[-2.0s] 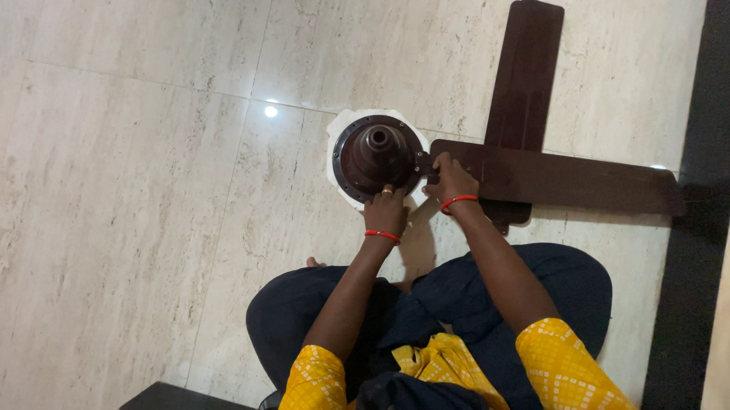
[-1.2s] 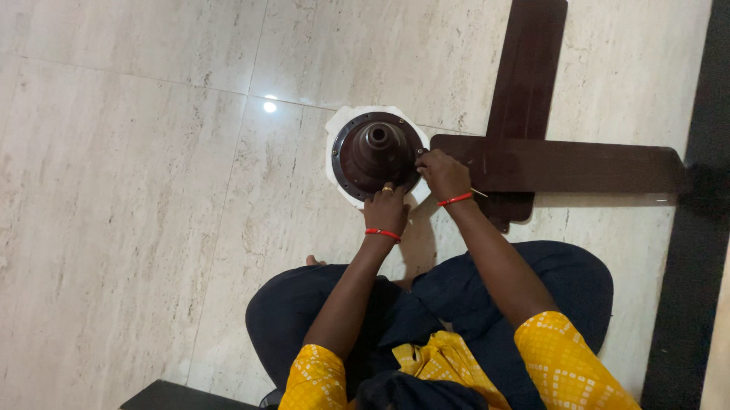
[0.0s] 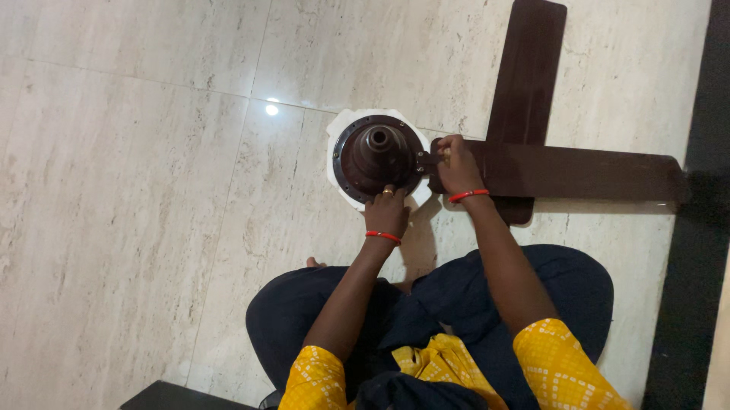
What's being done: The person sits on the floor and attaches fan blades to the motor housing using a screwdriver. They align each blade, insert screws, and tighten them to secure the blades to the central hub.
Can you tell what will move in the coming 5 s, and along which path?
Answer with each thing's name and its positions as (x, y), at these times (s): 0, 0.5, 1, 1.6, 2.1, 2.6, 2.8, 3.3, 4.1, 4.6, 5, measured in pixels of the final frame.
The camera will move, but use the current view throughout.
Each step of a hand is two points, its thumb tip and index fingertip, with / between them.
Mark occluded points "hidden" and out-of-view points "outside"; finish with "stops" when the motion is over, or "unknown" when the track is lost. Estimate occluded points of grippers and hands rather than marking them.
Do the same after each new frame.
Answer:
yellow-handled screwdriver: (443, 149) (441, 152) (437, 154) (431, 155) stops
right hand: (438, 155)/(442, 140) (436, 141)/(450, 135) (430, 146)/(442, 138) (422, 157)/(431, 141) (434, 157)/(433, 143) (431, 158)/(430, 145) (432, 159)/(431, 144) (434, 161)/(432, 146) (431, 153)/(436, 145) (438, 151)/(431, 134) (430, 154)/(442, 143)

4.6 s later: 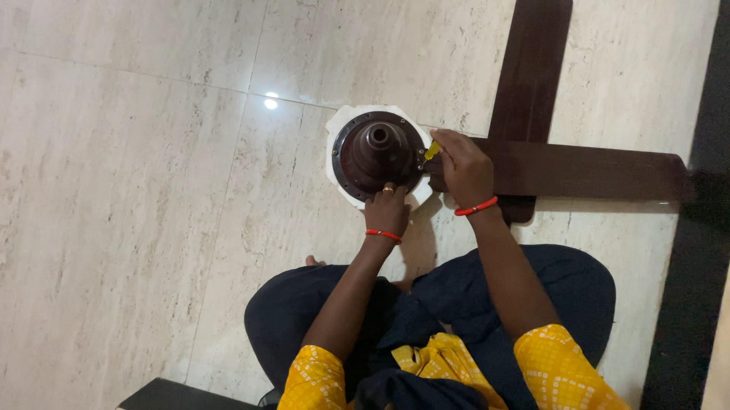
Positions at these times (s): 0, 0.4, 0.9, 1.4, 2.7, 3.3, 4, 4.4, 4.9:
right hand: (441, 148)/(434, 130) (432, 151)/(445, 139) (426, 149)/(437, 141) (420, 161)/(431, 150) (427, 151)/(441, 147) (437, 151)/(430, 135) (424, 153)/(426, 138) (427, 151)/(422, 135) (431, 150)/(426, 138)

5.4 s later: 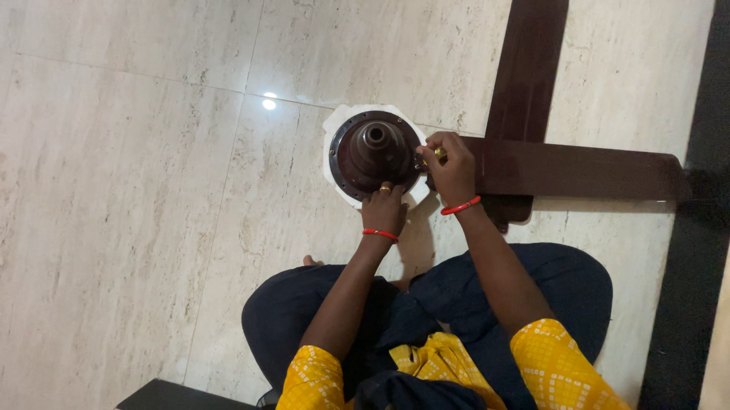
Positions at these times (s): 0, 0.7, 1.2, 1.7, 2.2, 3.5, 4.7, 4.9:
left hand: (406, 206)/(401, 188) (406, 206)/(402, 187) (407, 206)/(403, 187) (408, 205)/(403, 187) (408, 206)/(402, 187) (410, 205)/(404, 189) (360, 352)/(366, 340) (369, 362)/(373, 344)
right hand: (419, 148)/(429, 146) (410, 152)/(435, 150) (423, 147)/(443, 143) (428, 149)/(428, 128) (425, 147)/(433, 138) (424, 145)/(443, 150) (421, 150)/(441, 148) (431, 146)/(445, 136)

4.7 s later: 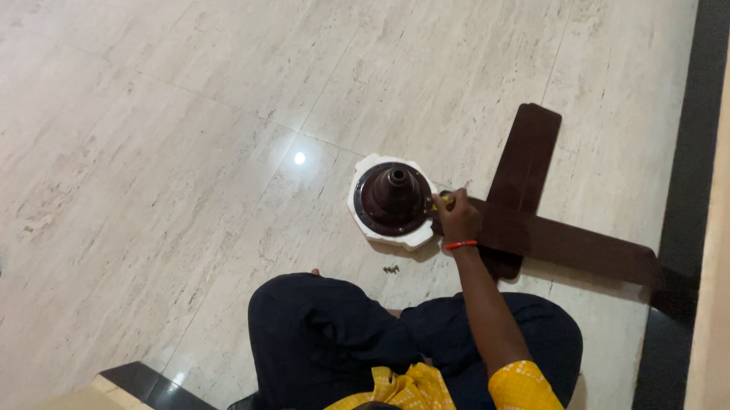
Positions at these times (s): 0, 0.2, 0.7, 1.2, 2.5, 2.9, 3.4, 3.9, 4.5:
yellow-handled screwdriver: (441, 203) (447, 202) (441, 216) (441, 204) (439, 198) (450, 195) (429, 195) (434, 217) (471, 260)
left hand: (341, 360)/(348, 354) (348, 370)/(354, 359) (413, 251)/(413, 228) (410, 250)/(414, 226) (411, 253)/(411, 234) (410, 255)/(410, 234) (409, 256)/(410, 236) (403, 260)/(407, 237) (390, 262)/(394, 247)
right hand: (433, 197)/(450, 199) (442, 194)/(455, 189) (445, 218)/(445, 204) (428, 202)/(447, 201) (432, 201)/(439, 190) (447, 192)/(455, 186) (419, 198)/(429, 190) (425, 217)/(433, 207) (462, 257)/(468, 250)

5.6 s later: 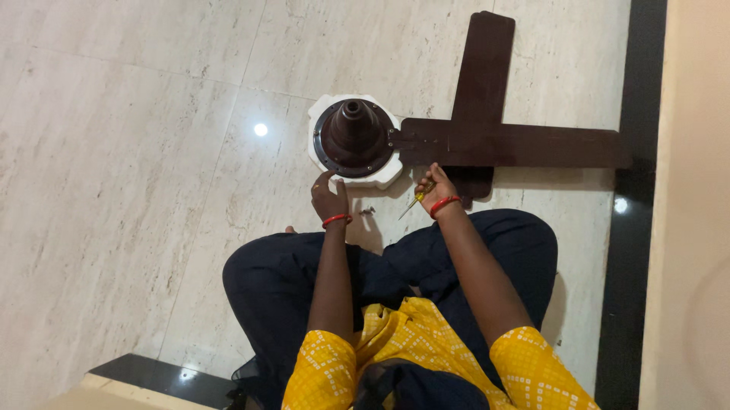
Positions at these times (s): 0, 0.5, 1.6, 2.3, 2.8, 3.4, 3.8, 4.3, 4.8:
yellow-handled screwdriver: (416, 199) (414, 192) hidden (423, 219) (423, 215) (429, 205) (422, 209) (412, 214) (424, 190)
brown fan blade: (513, 145) (511, 121) (500, 90) (495, 93) (487, 83) (442, 47) (438, 38) (421, 23) outside
left hand: (341, 182)/(334, 173) (355, 187)/(323, 162) (309, 140)/(300, 127) (321, 129)/(314, 112) (317, 132)/(309, 116) (314, 149)/(296, 134) (314, 142)/(304, 124) (312, 145)/(303, 130) (314, 157)/(298, 145)
right hand: (436, 163)/(434, 167) (430, 159)/(436, 153) (399, 186)/(405, 161) (391, 203)/(393, 172) (392, 202)/(392, 169) (403, 183)/(389, 155) (367, 196)/(369, 167) (356, 202)/(368, 164) (372, 169)/(371, 144)

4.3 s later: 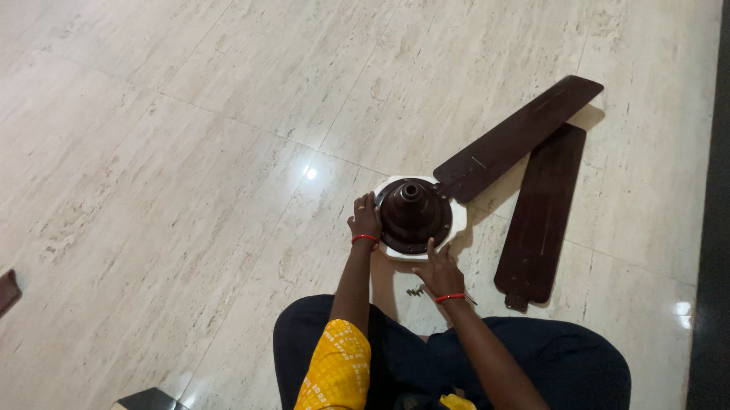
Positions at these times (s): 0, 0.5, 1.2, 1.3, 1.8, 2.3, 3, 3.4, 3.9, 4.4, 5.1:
yellow-handled screwdriver: (468, 296) (483, 274) (524, 271) (530, 271) (564, 268) hidden hidden hidden hidden hidden (512, 259)
brown fan blade: (520, 136) (468, 104) (423, 106) (430, 110) (435, 111) stops
brown fan blade: (543, 210) (543, 210) (543, 210) (543, 210) (543, 210) (543, 210) (573, 213) (559, 212) (533, 210) (522, 214) (547, 234)
left hand: (378, 208)/(372, 192) (378, 219)/(365, 206) (396, 240)/(374, 222) (404, 247)/(391, 229) (411, 275)/(415, 267) (407, 274)/(405, 263) (433, 276)/(433, 267) (422, 275)/(426, 264) (456, 299)/(447, 265) (446, 268)/(439, 265) (426, 250)/(431, 261)
right hand: (412, 271)/(430, 237) (433, 242)/(436, 219) (445, 238)/(452, 212) (451, 240)/(459, 211) (547, 268)/(551, 262) (541, 252)/(553, 251) (506, 266)/(549, 231) (509, 263)/(560, 231) (486, 242)/(500, 237) (467, 247)/(462, 234) (529, 218)/(523, 228)

